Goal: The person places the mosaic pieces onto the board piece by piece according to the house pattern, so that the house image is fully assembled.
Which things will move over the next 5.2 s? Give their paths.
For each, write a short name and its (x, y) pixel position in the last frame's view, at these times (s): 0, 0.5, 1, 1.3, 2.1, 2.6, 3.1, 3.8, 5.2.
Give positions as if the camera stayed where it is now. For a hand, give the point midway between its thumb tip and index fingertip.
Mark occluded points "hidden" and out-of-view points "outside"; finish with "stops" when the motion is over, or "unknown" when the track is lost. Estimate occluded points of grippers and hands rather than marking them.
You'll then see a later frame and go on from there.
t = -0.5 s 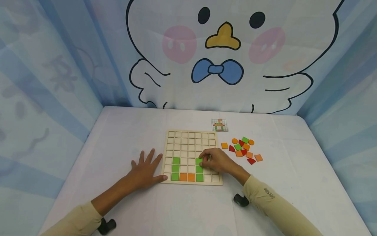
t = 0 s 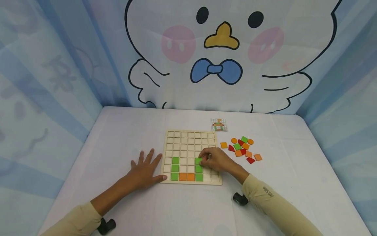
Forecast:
red quarter-circle tile: (251, 161) (251, 161) (251, 161) (251, 160) (250, 160) (251, 160) (249, 161) (245, 163) (234, 159)
right hand: (200, 161) (200, 161) (209, 159) (220, 156) (249, 160) (251, 161) (250, 160) (244, 164) (233, 160)

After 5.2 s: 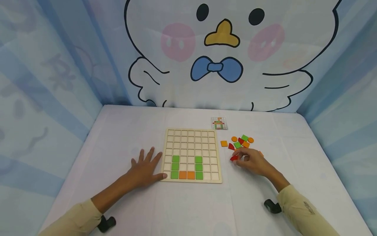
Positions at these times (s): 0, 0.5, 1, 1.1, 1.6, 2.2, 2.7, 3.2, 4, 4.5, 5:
red quarter-circle tile: (234, 158) (210, 152) (186, 151) (182, 150) (173, 149) (169, 151) stops
right hand: (234, 159) (210, 152) (187, 152) (183, 151) (173, 149) (171, 150) (171, 151) (173, 151) (208, 146) (225, 143) (224, 143)

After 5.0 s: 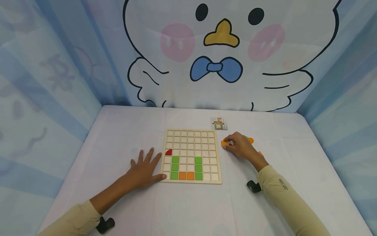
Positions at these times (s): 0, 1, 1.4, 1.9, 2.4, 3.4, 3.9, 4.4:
yellow-orange square tile: (224, 144) (223, 144) (214, 146) (205, 148) (196, 149) (181, 151) (176, 152) (175, 152)
right hand: (224, 143) (221, 143) (215, 146) (207, 148) (198, 149) (183, 151) (178, 153) (178, 153)

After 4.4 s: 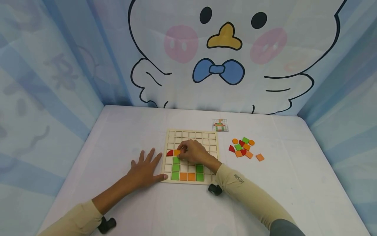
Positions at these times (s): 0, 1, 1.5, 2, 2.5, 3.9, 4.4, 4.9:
right hand: (179, 154) (179, 153) (193, 149) (223, 148) (247, 151) (259, 157) stops

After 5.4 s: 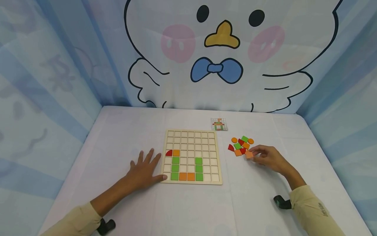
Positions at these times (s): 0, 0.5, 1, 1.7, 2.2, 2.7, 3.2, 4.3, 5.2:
orange square tile: (249, 155) (238, 153) (223, 155) (205, 154) (195, 154) (188, 153) (184, 153) stops
right hand: (250, 154) (239, 154) (225, 155) (208, 154) (197, 154) (190, 153) (185, 153) (185, 154) (221, 151)

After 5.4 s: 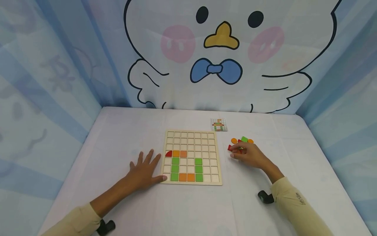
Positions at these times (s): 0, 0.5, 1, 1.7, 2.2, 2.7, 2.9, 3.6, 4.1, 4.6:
orange square tile: hidden (248, 153) (249, 153) (251, 154) (247, 155) (239, 155) (234, 156) (218, 155) (206, 154) (197, 153)
right hand: (231, 153) (248, 152) (249, 153) (250, 153) (247, 153) (239, 156) (235, 156) (218, 156) (207, 155) (198, 154)

